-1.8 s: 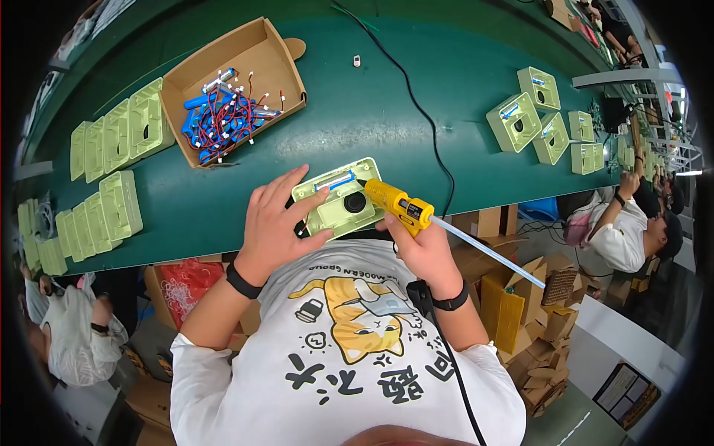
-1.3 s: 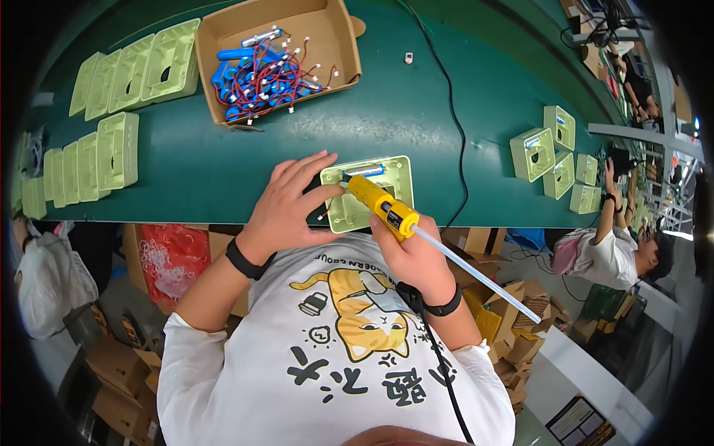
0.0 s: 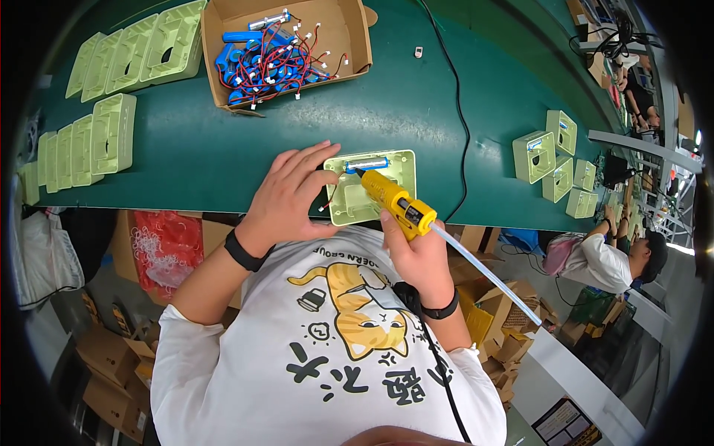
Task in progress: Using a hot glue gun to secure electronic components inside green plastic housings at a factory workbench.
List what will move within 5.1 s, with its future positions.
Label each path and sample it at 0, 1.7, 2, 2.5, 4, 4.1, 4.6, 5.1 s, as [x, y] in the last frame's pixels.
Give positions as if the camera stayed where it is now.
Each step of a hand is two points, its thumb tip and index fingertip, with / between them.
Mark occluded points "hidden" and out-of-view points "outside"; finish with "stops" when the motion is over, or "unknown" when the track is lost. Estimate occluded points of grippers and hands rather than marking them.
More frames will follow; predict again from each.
yellow hot glue gun: [396, 202] [408, 205] [477, 222] [478, 213] [451, 174] [451, 178] [439, 175] [398, 183]
green plastic housing with battery: [370, 187] [365, 179] [437, 132] [532, 112] stops
green plastic housing: [83, 151] [83, 151] [83, 151] [83, 151] [355, 201] [376, 188] stops
green plastic housing: [113, 134] [113, 134] [113, 134] [113, 134] [349, 129] [377, 112] stops
left hand: [335, 220]/[335, 181] [345, 215]/[341, 175] [418, 168]/[417, 130] [297, 120]/[307, 86] [327, 173]/[328, 165] [338, 150]/[346, 147] [265, 36]/[281, 17] [283, 39]/[288, 23]
right hand: [381, 217]/[381, 208] [401, 217]/[397, 207] [464, 236]/[447, 228] [469, 220]/[452, 216] [445, 184]/[430, 181] [443, 188]/[429, 185] [427, 189]/[425, 175] [390, 199]/[394, 187]

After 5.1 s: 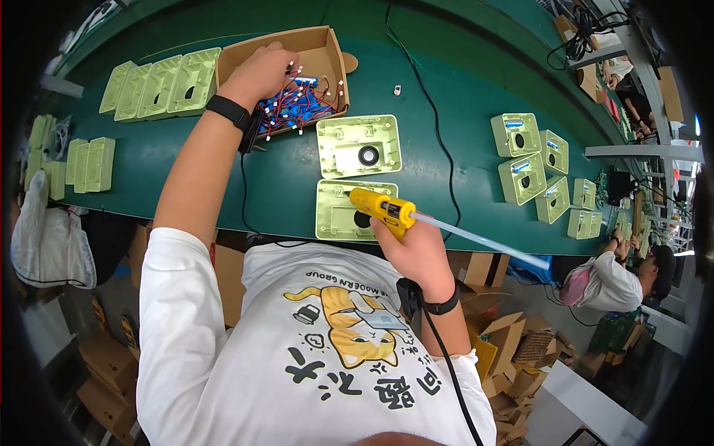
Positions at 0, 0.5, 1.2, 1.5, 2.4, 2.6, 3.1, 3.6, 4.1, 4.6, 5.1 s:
yellow hot glue gun: [383, 209] [375, 211] [391, 223] [387, 224] [404, 232] [405, 233] [405, 231] [403, 232] stops
blue battery with wire lead: hidden hidden hidden [280, 33] [299, 172] [302, 185] [264, 172] [339, 188] [360, 195] stops
blue battery with wire lead: hidden hidden hidden [283, 40] [301, 168] [310, 181] [297, 180] stops
left hand: [288, 84]/[292, 69] [280, 75]/[277, 68] [283, 67]/[277, 58] [273, 54]/[267, 46] [300, 188]/[296, 174] [314, 191]/[316, 182] [274, 182]/[278, 190] [331, 199]/[343, 184] [340, 210]/[355, 202] [333, 210]/[348, 203] [328, 228]/[342, 198]
right hand: [374, 223]/[379, 213] [369, 229]/[375, 218] [385, 235]/[394, 238] [384, 238]/[394, 244] [392, 239]/[399, 240] [393, 239]/[399, 238] [393, 239]/[399, 238] [394, 241]/[399, 241] [394, 241]/[400, 240] [393, 241]/[398, 241] [386, 239]/[394, 240]

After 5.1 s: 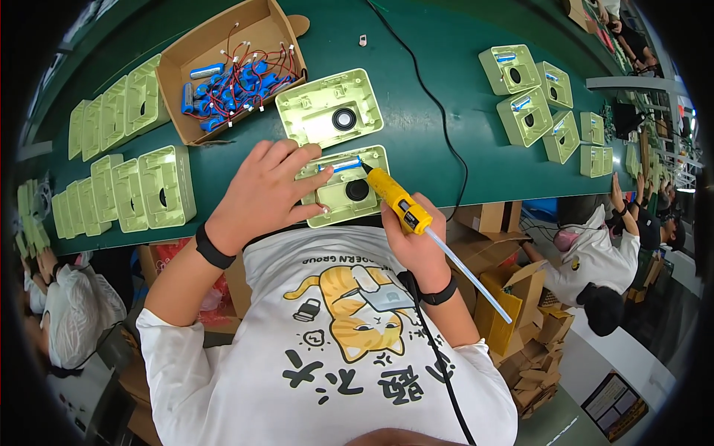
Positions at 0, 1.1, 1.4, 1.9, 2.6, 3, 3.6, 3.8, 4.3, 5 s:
yellow hot glue gun: [397, 201] [416, 208] [386, 204] [378, 209] [384, 208] [380, 210] [512, 238] [510, 243] [466, 190] [365, 178]
green plastic housing: [345, 186] [356, 190] [360, 192] [360, 192] [360, 192] [359, 190] [492, 175] [516, 176] [533, 169] [533, 169]
green plastic housing: [329, 109] [329, 109] [329, 109] [329, 109] [329, 109] [329, 109] [329, 109] [329, 109] [334, 110] [342, 188]
blue battery with wire lead: [340, 166] [354, 168] [356, 169] [355, 168] [355, 168] [355, 168] [485, 158] [512, 161] [537, 160] [537, 160]
left hand: [317, 208]/[324, 173] [333, 227]/[340, 180] [334, 227]/[337, 184] [332, 226]/[326, 195] [330, 228]/[325, 195] [335, 226]/[326, 183] [471, 200]/[484, 144] [491, 199]/[503, 153] [338, 159]/[332, 149] [283, 182]/[278, 163]
right hand: [383, 207]/[392, 207] [401, 219]/[407, 213] [376, 220]/[383, 216] [369, 220]/[375, 217] [369, 219]/[378, 215] [374, 221]/[385, 214] [507, 255]/[484, 254] [506, 255]/[484, 254] [464, 203]/[448, 204] [354, 197]/[357, 195]

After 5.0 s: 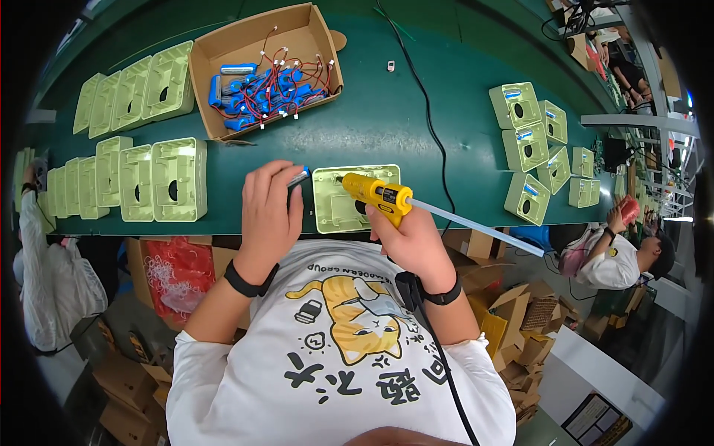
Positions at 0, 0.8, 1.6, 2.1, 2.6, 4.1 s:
yellow hot glue gun: [378, 195] [413, 211] [405, 219] [410, 218] [411, 220] [405, 218]
blue battery with wire lead: [297, 176] [271, 179] [294, 189] [323, 180] [363, 191] [360, 181]
left hand: [300, 191]/[298, 172] [278, 186]/[268, 174] [293, 201]/[285, 185] [315, 196]/[301, 186] [353, 205]/[340, 205] [344, 181]/[347, 169]
right hand: [367, 213]/[368, 210] [399, 224]/[395, 215] [396, 230]/[398, 227] [398, 229]/[398, 224] [399, 231]/[397, 219] [393, 230]/[395, 228]

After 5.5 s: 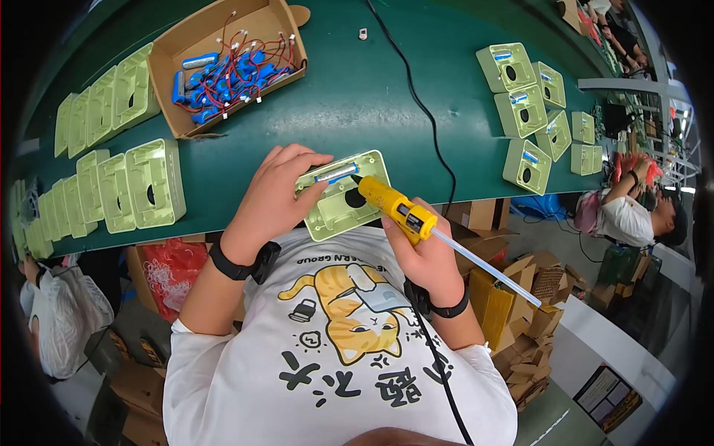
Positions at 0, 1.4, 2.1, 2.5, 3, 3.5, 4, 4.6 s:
yellow hot glue gun: [396, 207] [367, 211] [373, 213] [435, 202] [463, 214] [424, 155] [404, 142] [440, 154]
green plastic housing: [344, 195] [347, 196] [345, 194] [364, 160] [477, 110] [487, 115] stops
blue battery with wire lead: [336, 173] [338, 175] [339, 173] [362, 146] [476, 97] [482, 102] stops
left hand: [318, 187]/[327, 160] [310, 197]/[325, 166] [310, 208]/[321, 157] [344, 202]/[333, 129] [437, 135]/[443, 78] [254, 220]/[242, 224] [271, 222]/[269, 216] [251, 300]/[255, 291]
right hand: [387, 221]/[390, 216] [357, 225]/[367, 220] [364, 229]/[368, 221] [427, 219]/[413, 212] [456, 226]/[444, 224] [419, 168]/[406, 155] [396, 156]/[388, 139] [426, 166]/[413, 160]

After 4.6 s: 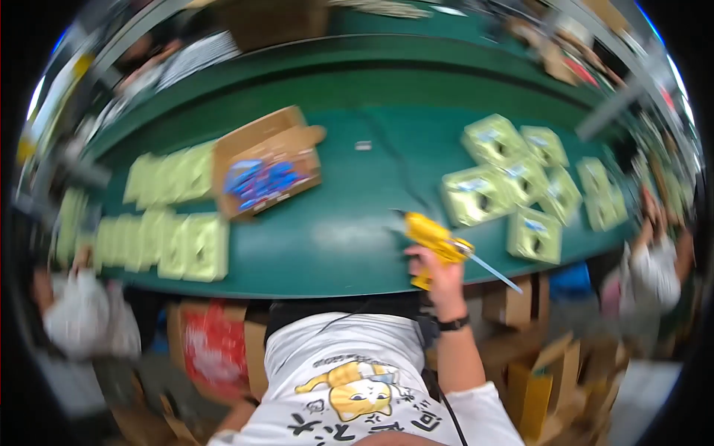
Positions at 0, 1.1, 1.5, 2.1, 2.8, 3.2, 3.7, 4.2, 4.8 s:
yellow hot glue gun: [435, 239] [440, 233] [440, 231] [438, 232] [435, 233] [422, 231] [421, 233] [423, 233] [417, 231]
green plastic housing: [174, 246] [228, 318] [323, 273] stops
green plastic housing: [206, 246] [240, 266] [317, 216] stops
blue battery with wire lead: hidden hidden hidden hidden [191, 173] [252, 239] [245, 232] [228, 225] [256, 255]
blue battery with wire lead: hidden hidden hidden hidden [197, 183] [255, 249] [253, 227] [260, 225] [260, 225]
left hand: [278, 383]/[283, 376] [219, 298]/[218, 291] [314, 255]/[305, 249] [239, 177]/[247, 161] [197, 182]/[194, 170] [250, 241]/[249, 230] [236, 225]/[234, 211] [212, 222]/[212, 210] [247, 247]/[247, 244]
right hand: [423, 251]/[412, 248] [431, 246]/[424, 239] [433, 245]/[425, 239] [429, 245]/[422, 238] [424, 245]/[418, 237] [412, 244]/[408, 232] [409, 245]/[409, 226] stops

